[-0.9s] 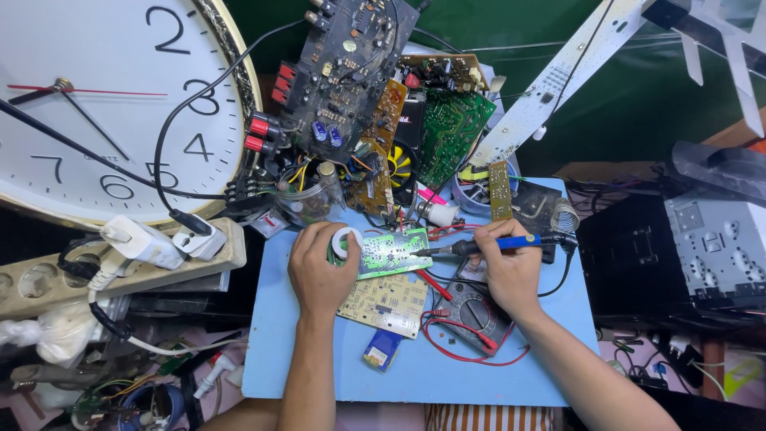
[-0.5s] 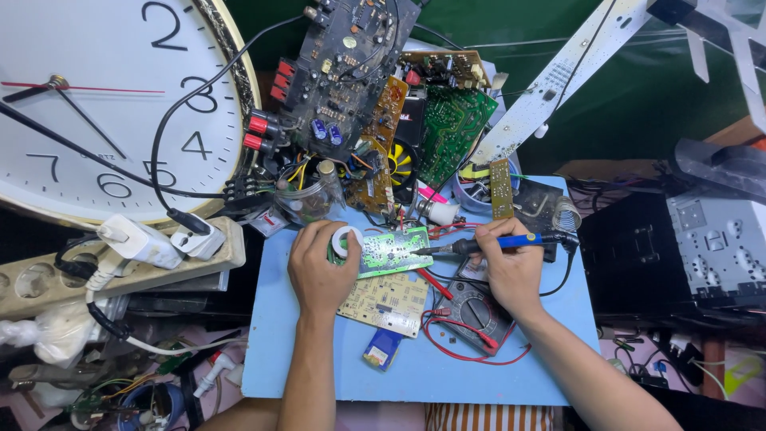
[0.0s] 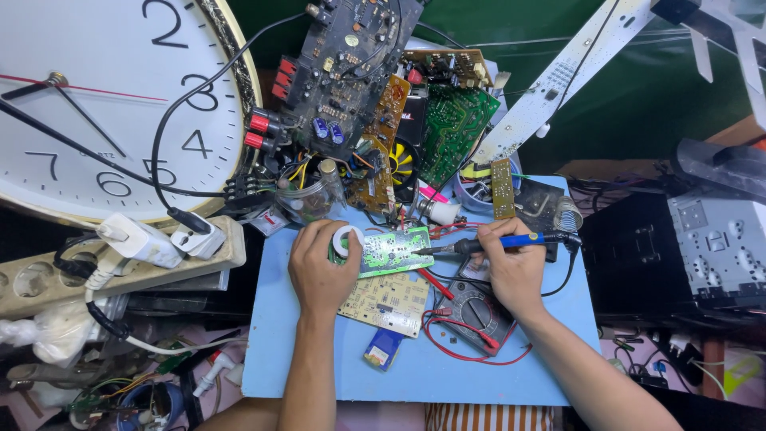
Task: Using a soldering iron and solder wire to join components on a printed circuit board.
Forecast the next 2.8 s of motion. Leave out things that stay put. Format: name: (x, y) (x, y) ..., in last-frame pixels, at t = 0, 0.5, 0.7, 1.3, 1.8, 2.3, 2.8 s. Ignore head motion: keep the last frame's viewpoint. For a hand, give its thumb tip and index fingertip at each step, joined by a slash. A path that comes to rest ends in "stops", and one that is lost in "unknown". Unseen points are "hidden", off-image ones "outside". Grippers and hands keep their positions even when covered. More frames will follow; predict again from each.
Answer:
left hand: (349, 233)/(348, 229) (348, 233)/(348, 228) (348, 233)/(348, 229) (347, 235)/(348, 230) (344, 239)/(349, 235) (333, 247)/(343, 250) (340, 238)/(348, 223)

